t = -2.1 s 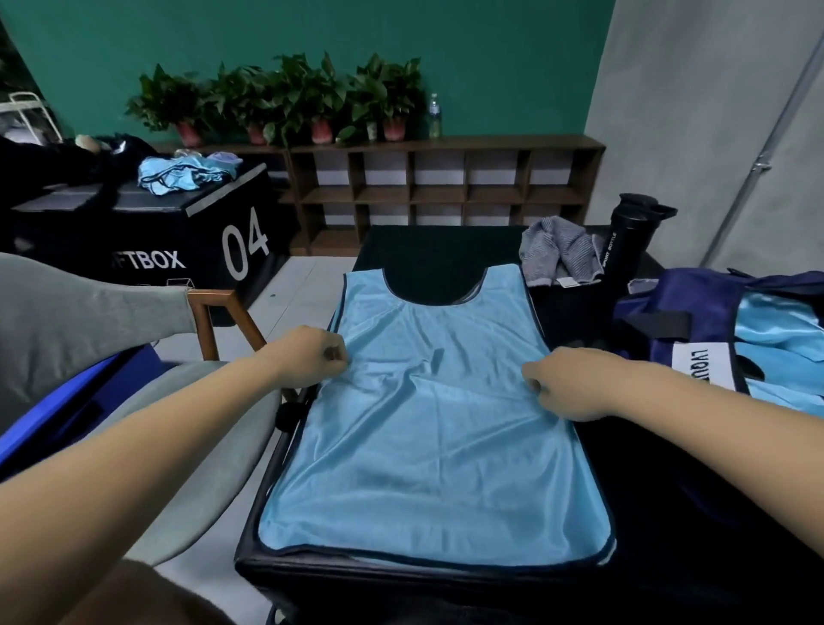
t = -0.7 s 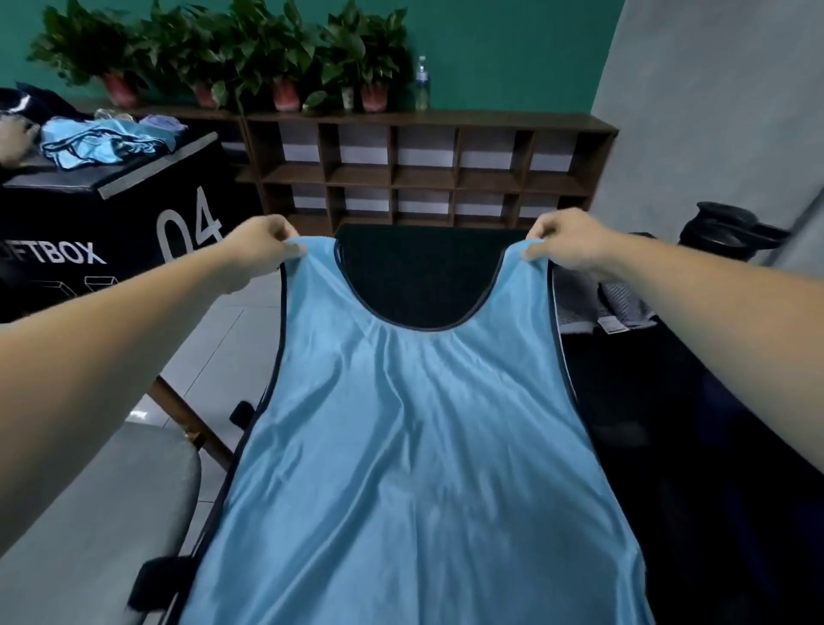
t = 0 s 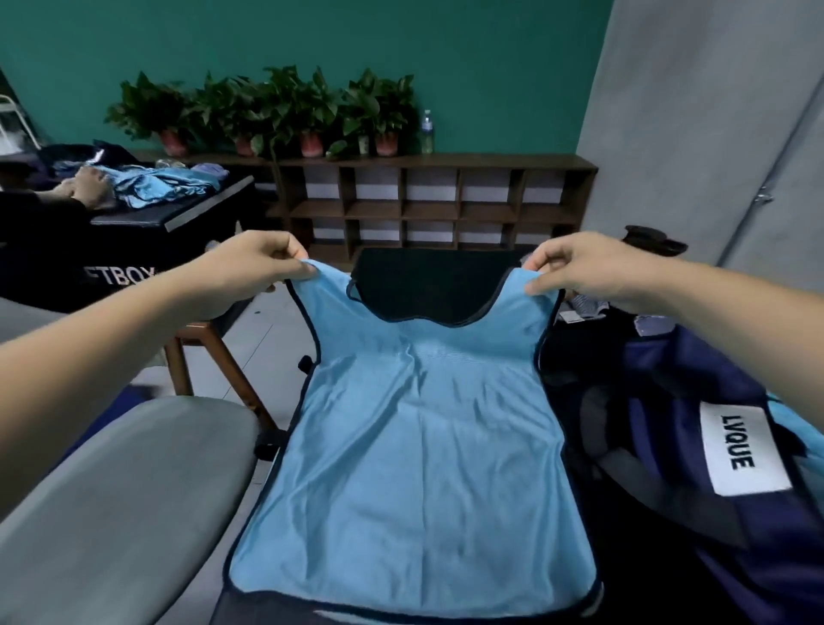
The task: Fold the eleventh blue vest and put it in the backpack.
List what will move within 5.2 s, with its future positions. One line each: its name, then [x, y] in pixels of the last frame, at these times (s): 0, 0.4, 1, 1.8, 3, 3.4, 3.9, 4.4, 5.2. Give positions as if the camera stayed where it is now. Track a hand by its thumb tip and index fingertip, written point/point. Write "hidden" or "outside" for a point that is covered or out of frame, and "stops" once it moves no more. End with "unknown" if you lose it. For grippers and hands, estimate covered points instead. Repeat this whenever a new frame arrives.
light blue vest with black trim: [418, 438] [423, 510] [428, 523] [418, 486] [430, 489] [430, 484] [411, 488] [442, 481] [443, 480]
left hand: [318, 267]/[307, 275] [284, 424]/[268, 425] outside/[248, 608] [318, 387]/[307, 388] [319, 448]/[307, 419] [317, 432]/[310, 410] [378, 357]/[380, 348] [436, 369]/[447, 348] [393, 619]/[392, 588]
right hand: [528, 293]/[528, 284] [571, 454]/[568, 444] outside [547, 402]/[540, 394] [587, 441]/[536, 424] [592, 472]/[568, 464] [504, 600]/[505, 582] outside/[519, 614] outside/[560, 609]

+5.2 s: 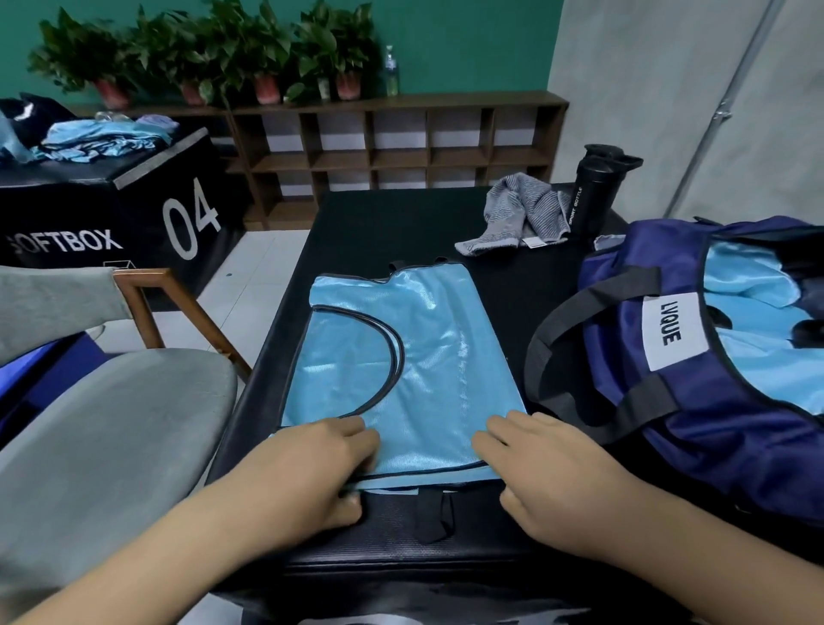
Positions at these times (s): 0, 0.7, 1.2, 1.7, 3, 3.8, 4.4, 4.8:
light blue vest with black trim: [402, 380] [408, 410] [400, 371] [390, 365] [380, 365] [380, 364] [383, 364] [405, 364]
left hand: [359, 496]/[358, 474] [325, 417]/[322, 414] [344, 332]/[341, 331] [328, 295]/[330, 279] [348, 337]/[347, 297] [324, 329]/[317, 315] [333, 333]/[329, 301] [326, 326]/[320, 319]
right hand: [525, 493]/[510, 476] [511, 405]/[498, 393] [468, 311]/[470, 299] [475, 323]/[455, 294] [406, 355]/[391, 316] [408, 360]/[416, 359] [398, 330]/[399, 295] [293, 415]/[314, 388]

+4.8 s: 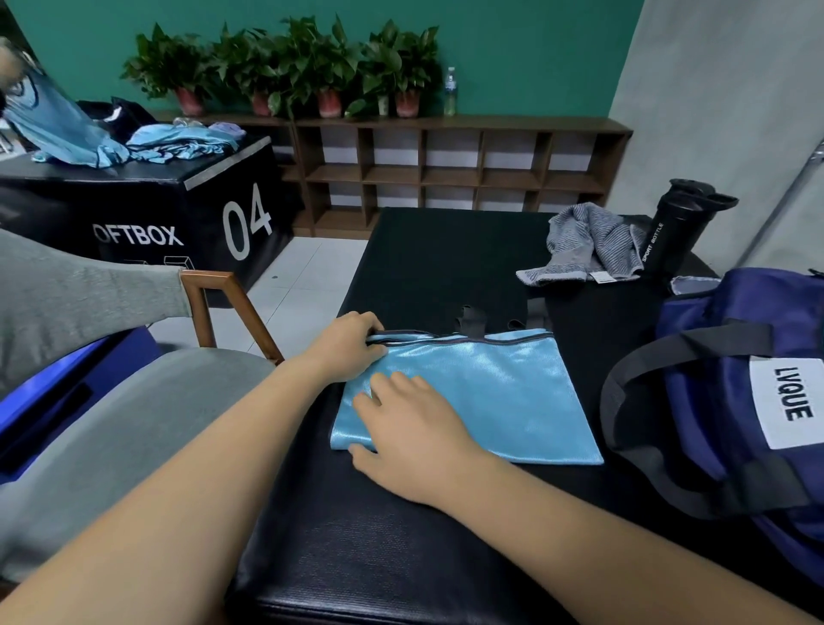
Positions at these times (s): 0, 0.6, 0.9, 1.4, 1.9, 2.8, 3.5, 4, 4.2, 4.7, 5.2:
light blue vest with black trim: [466, 397] [458, 398] [459, 388] [505, 404] [504, 398] [496, 405] [516, 449] [500, 440] [499, 442] [512, 438] [730, 435]
left hand: [384, 346]/[378, 339] [376, 330]/[372, 326] [422, 310]/[427, 302] [508, 348]/[479, 315] [501, 448]/[489, 414] [459, 469]/[459, 465] [474, 417]/[471, 408] [459, 410]/[442, 412] [461, 415]/[437, 400] [476, 402]/[458, 390] [681, 337]/[679, 300]
right hand: [352, 442]/[373, 414] [368, 410]/[361, 379] [443, 412]/[436, 374] [561, 454]/[560, 394] [534, 490]/[516, 448] [540, 495]/[539, 468] [550, 422]/[551, 423] [541, 415]/[548, 407] [541, 420]/[553, 408] [534, 410]/[547, 351] [708, 378]/[662, 303]

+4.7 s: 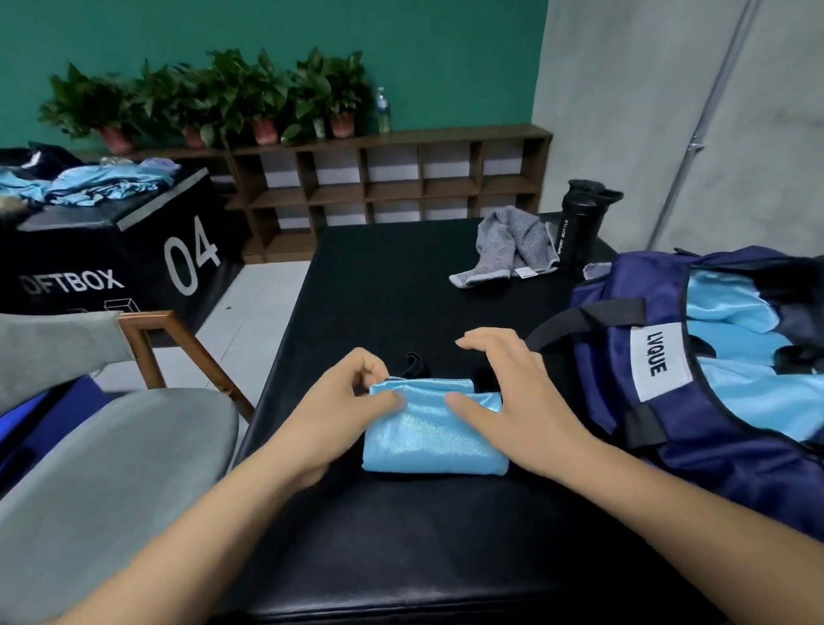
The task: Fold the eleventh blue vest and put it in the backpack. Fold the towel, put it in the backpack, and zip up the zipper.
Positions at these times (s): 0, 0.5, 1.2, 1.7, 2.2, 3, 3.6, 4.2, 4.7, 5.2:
light blue vest with black trim: [433, 428] [566, 394] outside [765, 313] [708, 341] [738, 336] [748, 345] stops
gray striped towel: [509, 247] [509, 247] [509, 247] [509, 247] [509, 247] [509, 247] [509, 247] [515, 245] [499, 270] [458, 331]
navy LVQUE backpack: [715, 374] [715, 374] [719, 429] [733, 440] [740, 430] [755, 432] [741, 395] stops
left hand: [400, 401]/[382, 393] [523, 323]/[517, 294] [716, 344]/[696, 302] [640, 278]/[637, 261] [638, 281]/[657, 263] [655, 290]/[665, 272] [492, 326]/[490, 313] [482, 308]/[467, 290] [456, 352]/[438, 333] [382, 431]/[348, 437]
right hand: [451, 400]/[458, 347] [549, 352]/[520, 296] outside [727, 286]/[727, 271] [681, 314]/[681, 283] [723, 320]/[680, 293] [509, 366]/[512, 338] [477, 405]/[480, 379] [475, 405]/[477, 381] [479, 408]/[479, 371]

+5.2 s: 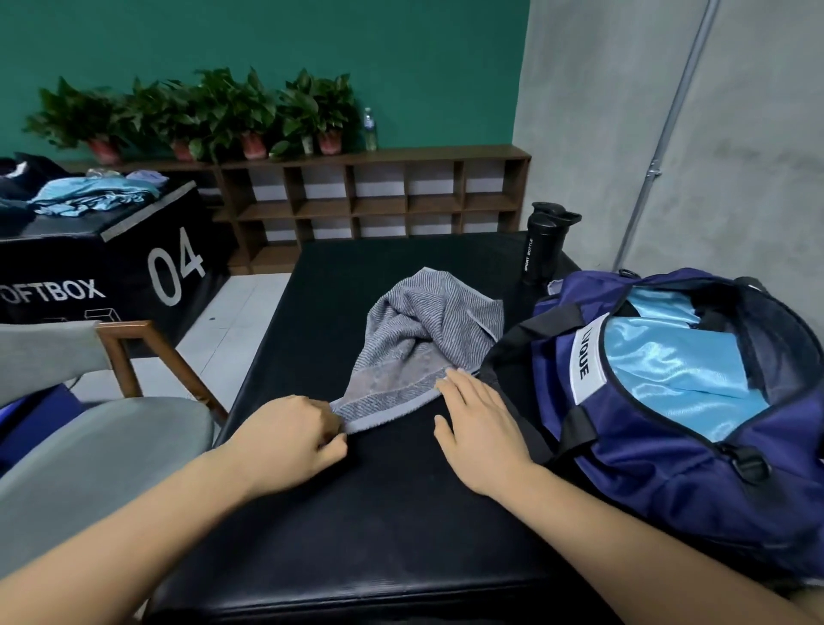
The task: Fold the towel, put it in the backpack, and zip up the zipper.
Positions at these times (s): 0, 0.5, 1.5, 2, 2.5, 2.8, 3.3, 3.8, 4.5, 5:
gray striped towel: [422, 343] [402, 391] [406, 394] [400, 381] [407, 383] [407, 377] [402, 389] [394, 403] [383, 423] [393, 399]
left hand: [345, 436]/[313, 442] [309, 453]/[299, 462] [421, 312]/[414, 303] [372, 291]/[349, 285] [345, 314]/[336, 307] [330, 366]/[328, 343] [301, 454]/[314, 430] [258, 518]/[275, 490] [290, 450]/[289, 451] [330, 365]/[332, 357]
right hand: [439, 415]/[442, 380] [428, 484]/[442, 472] [432, 458]/[441, 457] [431, 458]/[440, 456] [440, 471]/[470, 469] [430, 485]/[443, 473] [430, 488]/[452, 477] [433, 494]/[467, 490] [424, 454]/[443, 451] [401, 328]/[402, 309]

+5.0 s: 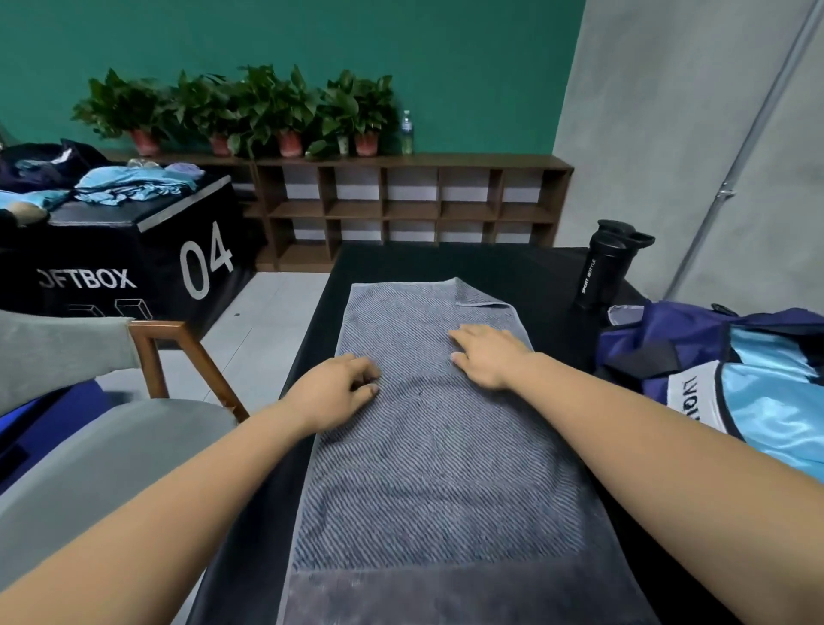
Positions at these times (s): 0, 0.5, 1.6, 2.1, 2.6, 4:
gray striped towel: [444, 432] [442, 405] [439, 388] [439, 394] [460, 501] [465, 570]
left hand: [374, 387]/[376, 377] [376, 356]/[375, 361] [355, 279]/[354, 282] [341, 252]/[338, 256] [309, 348]/[306, 355] outside
right hand: [453, 350]/[452, 328] [478, 299]/[491, 278] [499, 262]/[498, 262] [500, 262]/[504, 264] [592, 362]/[591, 360] outside/[592, 607]

